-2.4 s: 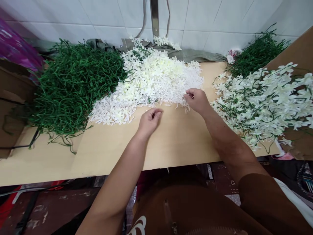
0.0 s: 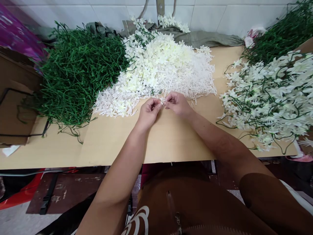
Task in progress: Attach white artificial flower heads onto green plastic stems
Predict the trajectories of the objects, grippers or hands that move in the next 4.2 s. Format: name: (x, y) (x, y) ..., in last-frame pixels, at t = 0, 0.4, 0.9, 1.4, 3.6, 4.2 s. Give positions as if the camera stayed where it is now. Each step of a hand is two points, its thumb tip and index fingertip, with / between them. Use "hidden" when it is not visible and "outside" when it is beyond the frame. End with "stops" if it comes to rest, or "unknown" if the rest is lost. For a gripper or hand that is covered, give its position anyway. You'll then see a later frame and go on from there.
green plastic stem: hidden hidden hidden (150, 89) hidden (164, 110)
left hand: (166, 104)/(160, 105) (164, 104)/(159, 104) (153, 96)/(153, 95) (143, 81)/(143, 83) unknown
right hand: (158, 103)/(167, 102) (159, 105)/(166, 102) (158, 106)/(165, 102) (161, 104)/(166, 102) (166, 99)/(169, 97) (168, 98)/(170, 97)

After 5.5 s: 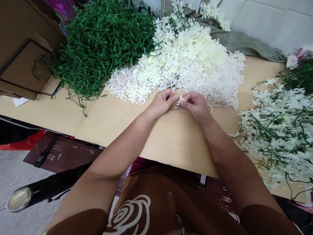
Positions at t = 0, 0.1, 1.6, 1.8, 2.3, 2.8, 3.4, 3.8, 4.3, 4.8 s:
white flower head: (180, 100) (181, 100) (183, 100) (183, 100) (182, 102) (182, 102) (194, 98) (195, 100) (196, 111) (192, 108)
green plastic stem: (175, 107) (175, 107) (176, 108) (176, 108) (176, 108) (176, 108) (184, 98) (186, 108) (190, 113) (176, 112)
left hand: (180, 97)/(174, 100) (180, 98)/(174, 100) (186, 98)/(176, 105) (185, 100)/(177, 105) (181, 100)/(175, 106) (182, 101)/(175, 108) (186, 100)/(186, 99) (184, 101)/(186, 104) (188, 113)/(189, 117) (179, 99)/(179, 105)
right hand: (178, 103)/(184, 103) (178, 104)/(183, 103) (180, 103)/(184, 101) (180, 104)/(183, 101) (179, 108)/(183, 103) (175, 107)/(183, 104) (195, 96)/(200, 97) (203, 109)/(208, 112) (208, 109)/(205, 110) (197, 82)/(197, 84)

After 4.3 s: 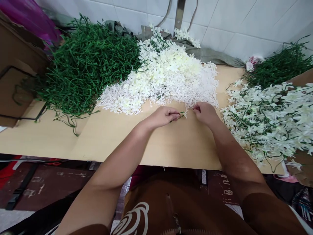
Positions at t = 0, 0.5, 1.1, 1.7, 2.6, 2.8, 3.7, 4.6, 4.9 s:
white flower head: (185, 114) (178, 111) stops
green plastic stem: (180, 115) (170, 116) stops
white flower head: hidden (184, 95) (167, 99) (166, 99) (166, 99) (166, 99) (167, 100) stops
left hand: (179, 116)/(181, 120) (169, 105)/(170, 111) (166, 95)/(166, 101) (164, 98)/(164, 99) (164, 99)/(164, 100) (165, 98)/(165, 100) (165, 97)/(164, 99) (167, 100)/(167, 98) (170, 101)/(167, 100)
right hand: (195, 110)/(193, 111) (182, 89)/(182, 90) (171, 95)/(171, 97) (173, 98)/(167, 98) (170, 99)/(169, 103) (170, 100)/(169, 102) (170, 99)/(171, 101) (166, 97)/(171, 98) (165, 99)/(170, 100)

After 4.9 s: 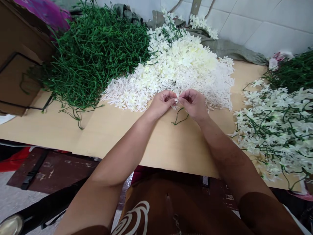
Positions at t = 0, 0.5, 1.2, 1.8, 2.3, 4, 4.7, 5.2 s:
white flower head: (188, 113) (188, 113) (188, 113) (188, 113) (188, 113) (185, 119) (179, 113) (182, 111)
green plastic stem: (179, 117) (179, 117) (179, 117) (179, 117) (179, 117) (178, 121) (176, 108) (179, 109)
white flower head: (177, 100) (179, 96) (178, 97) (177, 97) (178, 98) (189, 92) (178, 102) (178, 101)
left hand: (179, 100)/(176, 98) (180, 96)/(176, 96) (180, 95)/(173, 98) (179, 99)/(174, 103) (181, 99)/(176, 102) (177, 113)/(178, 115) (177, 102)/(170, 109) (183, 103)/(171, 110)
right hand: (175, 98)/(180, 99) (178, 95)/(182, 96) (174, 96)/(181, 98) (175, 98)/(177, 99) (174, 98)/(179, 98) (183, 88)/(188, 92) (179, 101)/(179, 103) (180, 100)/(180, 102)

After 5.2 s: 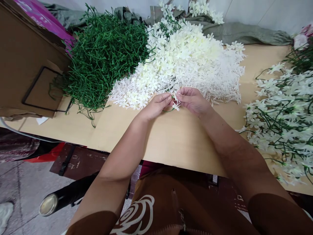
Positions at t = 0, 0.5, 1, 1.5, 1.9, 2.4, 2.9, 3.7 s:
right hand: (175, 95)/(178, 97) (172, 96)/(176, 98) (171, 100)/(175, 101) (176, 97)/(178, 100) (176, 98)/(178, 100) (174, 98)/(177, 100) (173, 99)/(177, 101) (175, 96)/(178, 98)

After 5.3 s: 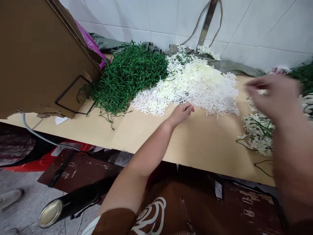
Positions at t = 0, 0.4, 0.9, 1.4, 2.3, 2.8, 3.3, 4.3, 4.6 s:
white flower head: hidden hidden (194, 99) (185, 102) (191, 108) (191, 108) (193, 107) stops
left hand: (193, 107)/(193, 113) (189, 111)/(191, 115) (193, 100)/(187, 101) (185, 100)/(182, 102) (190, 107)/(188, 106) (190, 107)/(191, 105) (193, 106)/(192, 105) (192, 111)/(190, 114) (159, 85)/(161, 83)
right hand: (226, 93)/(225, 94) (175, 97)/(173, 96) (195, 103)/(201, 104) (196, 107)/(199, 108) (202, 106)/(204, 107) (190, 106)/(194, 108) (190, 106)/(197, 108) (194, 109)/(194, 109) (196, 108)/(194, 109)

